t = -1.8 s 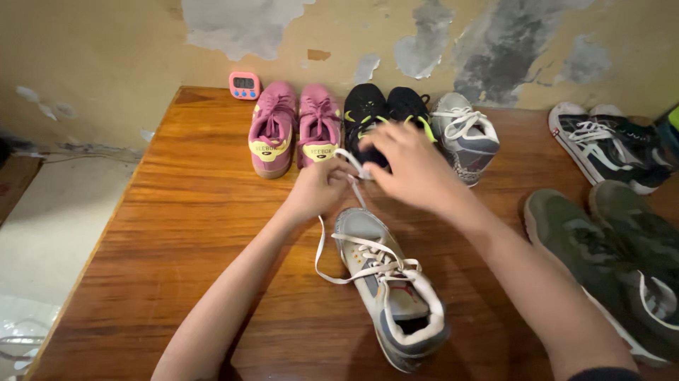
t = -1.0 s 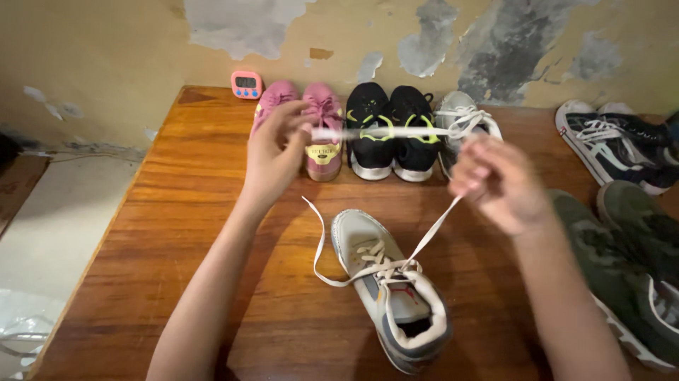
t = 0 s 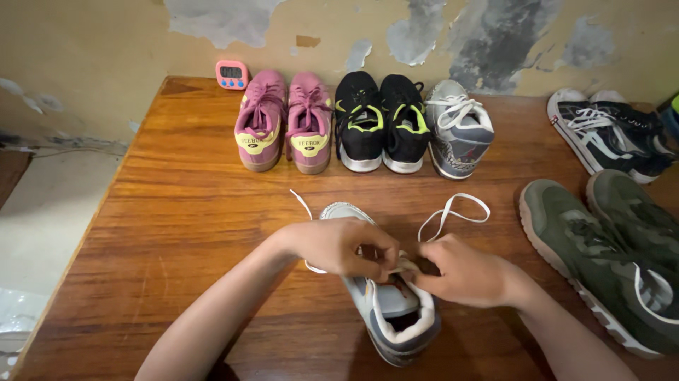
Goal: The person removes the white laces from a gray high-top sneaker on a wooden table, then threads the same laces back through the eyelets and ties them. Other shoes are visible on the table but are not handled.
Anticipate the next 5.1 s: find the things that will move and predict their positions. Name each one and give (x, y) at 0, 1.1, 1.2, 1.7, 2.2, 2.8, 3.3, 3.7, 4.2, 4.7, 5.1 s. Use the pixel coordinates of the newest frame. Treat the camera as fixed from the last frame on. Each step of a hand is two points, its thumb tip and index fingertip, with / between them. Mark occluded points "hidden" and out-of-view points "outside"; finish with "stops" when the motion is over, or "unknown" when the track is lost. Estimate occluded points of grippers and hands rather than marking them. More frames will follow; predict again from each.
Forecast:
white shoelace: (401, 262) (403, 258) (381, 256) (383, 253) (373, 254) (366, 259) (386, 260) (387, 258) (366, 261) (377, 267) (396, 248)
left hand: (379, 281)/(381, 277) (392, 267)/(394, 261) (395, 278)/(393, 273) (396, 273)/(387, 250) (308, 227)/(297, 234) (269, 200)/(266, 191) (394, 278)/(384, 262) (372, 291)/(377, 288) (285, 172)/(279, 159) (377, 297)/(389, 274) (368, 303)/(380, 285)
right hand: (409, 278)/(428, 270) (422, 284)/(421, 271) (418, 285)/(434, 275) (414, 279)/(419, 272) (417, 279)/(434, 279) (418, 281)/(423, 263) (415, 277)/(420, 251) (409, 284)/(412, 271) (394, 282)/(388, 260) (395, 259)/(398, 247) (398, 251)/(394, 242)

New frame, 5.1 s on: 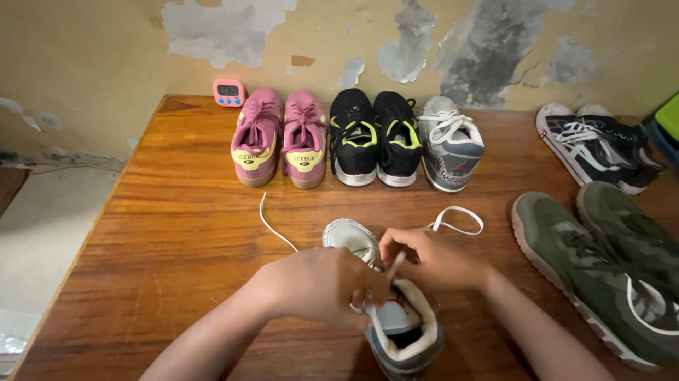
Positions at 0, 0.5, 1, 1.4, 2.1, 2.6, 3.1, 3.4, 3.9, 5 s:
gray high-top sneaker: (393, 305) (392, 307) (388, 301) (394, 308) (384, 316) (383, 313) (379, 311) (390, 309) (404, 301) (385, 287)
white shoelace: (390, 268) (378, 263) (390, 268) (378, 265) (399, 257) (396, 276) (411, 260) (406, 262) (396, 251) (366, 250)
left hand: (363, 326)/(375, 307) (360, 322)/(370, 306) (356, 329)/(364, 312) (359, 317)/(368, 310) (353, 322)/(358, 311) (352, 333)/(365, 314) (380, 299)/(379, 288) (386, 290)/(381, 288) (387, 262)/(387, 256) (281, 140)/(270, 124)
right hand: (393, 270)/(388, 261) (405, 282)/(394, 269) (398, 247)/(395, 223) (403, 279)/(400, 272) (391, 284)/(378, 266) (415, 269)/(403, 269) (395, 310)/(408, 305) (415, 298)/(420, 296) (426, 264)/(423, 263) (400, 268)/(414, 276)

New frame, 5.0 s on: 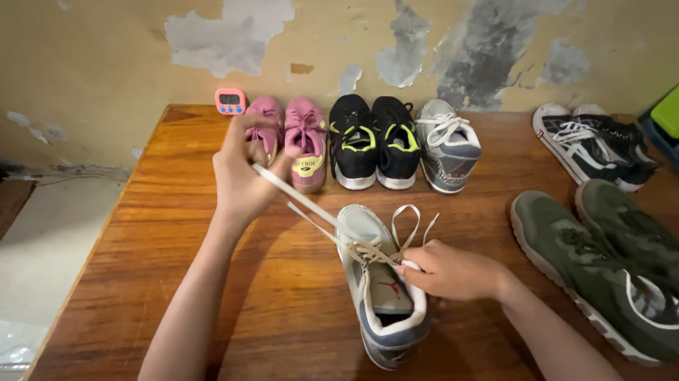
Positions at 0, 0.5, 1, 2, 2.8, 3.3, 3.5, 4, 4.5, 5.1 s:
white shoelace: (363, 250) (357, 251) (374, 249) (361, 256) (377, 247) (376, 249) (378, 247) (375, 249) (387, 245) (391, 240)
left hand: (278, 143)/(268, 128) (252, 138)/(232, 138) (379, 263)/(369, 252) (286, 248)/(281, 248) (368, 310)/(364, 295) (369, 311)/(352, 299) (367, 311)/(353, 297) (370, 309)/(353, 296) stops
right hand: (397, 269)/(411, 276) (398, 272)/(414, 284) (400, 272)/(408, 281) (397, 274)/(397, 256) (383, 240)/(383, 244) (378, 269)/(381, 254) (384, 247)/(391, 246) (395, 261)/(393, 258) (392, 226)/(394, 211) (445, 184)/(444, 182)

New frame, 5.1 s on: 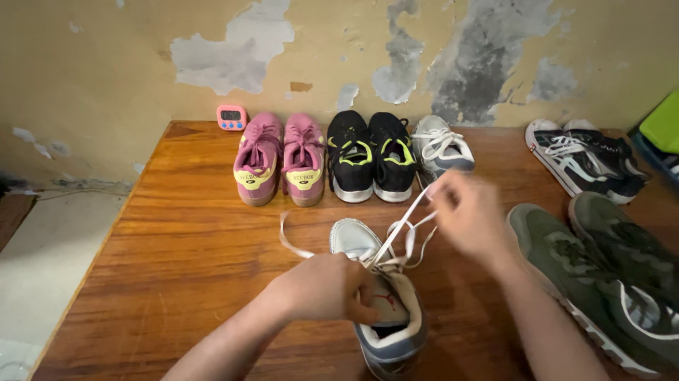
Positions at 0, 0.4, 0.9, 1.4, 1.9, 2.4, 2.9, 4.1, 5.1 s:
gray high-top sneaker: (384, 301) (382, 302) (382, 308) (382, 301) (381, 300) (380, 298) (378, 298) (367, 289) (366, 285)
white shoelace: (388, 252) (397, 256) (371, 261) (388, 252) (408, 251) (389, 259) (388, 257) (362, 253) (355, 251)
left hand: (372, 320)/(356, 307) (371, 321)/(354, 307) (371, 323)/(354, 310) (370, 320)/(355, 309) (372, 322)/(355, 309) (374, 277)/(372, 262) (369, 278)/(369, 270) (336, 204)/(346, 200) (332, 200)/(316, 192)
right hand: (439, 196)/(438, 194) (441, 209)/(445, 179) (382, 277)/(370, 267) (408, 233)/(411, 232) (494, 162)/(503, 168) (403, 268)/(405, 255) (389, 272)/(396, 272) (383, 273)/(392, 270) (382, 269)/(394, 266)

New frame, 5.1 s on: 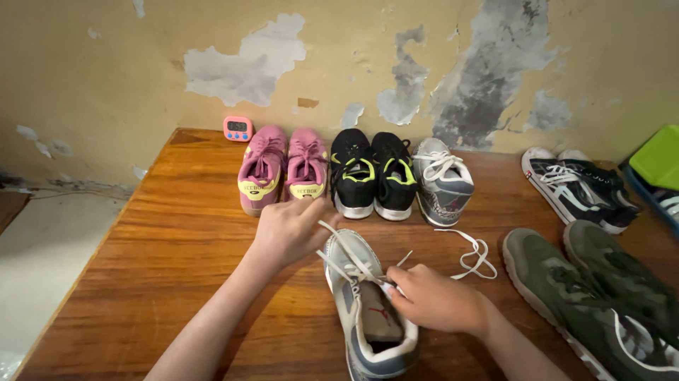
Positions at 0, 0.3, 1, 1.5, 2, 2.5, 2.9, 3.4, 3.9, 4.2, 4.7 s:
white shoelace: (361, 270) (359, 265) (352, 269) (348, 275) (354, 277) (375, 269) (377, 263) (425, 276) (373, 268) (399, 248) (372, 264)
left hand: (341, 218)/(325, 210) (332, 210)/(319, 220) (273, 168)/(260, 182) (210, 187)/(184, 194) (361, 307)/(356, 299) (361, 317)/(349, 307) (361, 318)/(348, 308) (361, 319)/(346, 315) (357, 318)/(345, 307) stops
right hand: (385, 289)/(396, 287) (389, 291)/(397, 286) (387, 290)/(395, 287) (375, 293)/(367, 269) (369, 303)/(358, 289) (374, 272)/(384, 271) (387, 248)/(380, 234) (369, 299)/(355, 266) (384, 260)/(382, 258) (458, 200)/(456, 201) (369, 274)/(360, 261)

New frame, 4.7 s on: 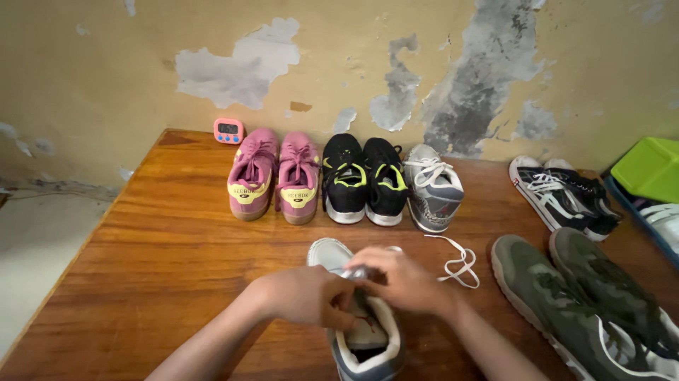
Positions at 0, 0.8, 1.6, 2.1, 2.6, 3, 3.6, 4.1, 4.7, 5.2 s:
white shoelace: (363, 272) (410, 270) (449, 255) (444, 257) (447, 255) (360, 267) (440, 257) (354, 269) (365, 273) (343, 265)
left hand: (349, 329)/(334, 315) (354, 332)/(339, 315) (344, 290)/(339, 283) (344, 302)/(345, 292) (349, 291)/(343, 282) (343, 270)/(336, 260) (351, 283)/(352, 275) (319, 240)/(311, 231) (355, 286)/(357, 274) (291, 214)/(278, 215)
right hand: (360, 281)/(351, 268) (471, 191)/(466, 196) (355, 293)/(364, 291) (351, 311)/(364, 301) (370, 285)/(370, 283) (381, 285)/(378, 281) (374, 287)/(374, 283) stops

